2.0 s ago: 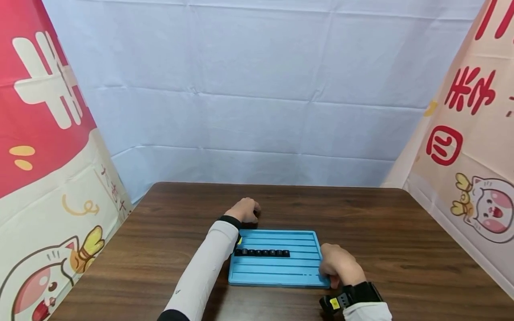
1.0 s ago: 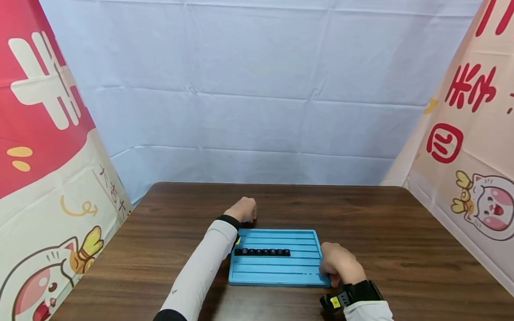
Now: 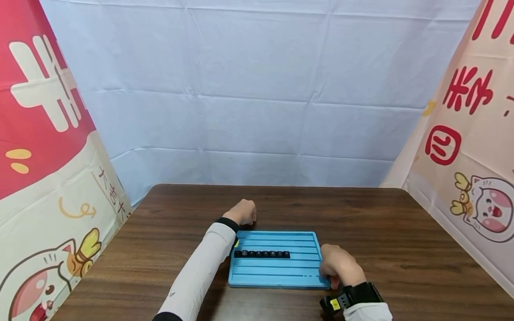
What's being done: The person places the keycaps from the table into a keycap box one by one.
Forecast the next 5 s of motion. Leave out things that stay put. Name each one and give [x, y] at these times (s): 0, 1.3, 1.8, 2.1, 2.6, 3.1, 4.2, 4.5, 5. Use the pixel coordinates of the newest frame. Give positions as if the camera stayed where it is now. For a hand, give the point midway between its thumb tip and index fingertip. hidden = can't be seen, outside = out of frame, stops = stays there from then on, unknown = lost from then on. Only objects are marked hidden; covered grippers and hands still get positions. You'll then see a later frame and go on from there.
black keycap: [254, 223] hidden hidden hidden [264, 218] stops
left hand: [260, 221] [264, 215] [266, 213] [269, 214] [273, 221] stops

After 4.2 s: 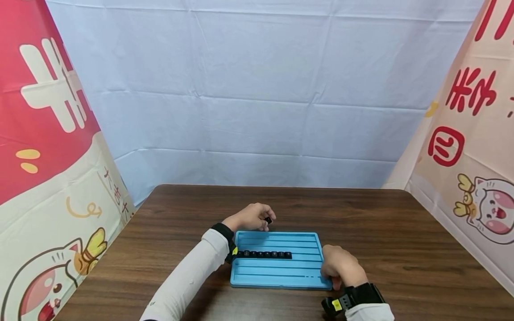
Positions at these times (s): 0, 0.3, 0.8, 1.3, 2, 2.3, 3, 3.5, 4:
black keycap: [268, 220] [267, 220] [267, 222] [270, 223] [270, 225] [271, 226] [277, 229] [277, 230] [280, 233]
left hand: [276, 222] [276, 225] [276, 225] [277, 224] [278, 228] [277, 227] [283, 232] [283, 232] [285, 235]

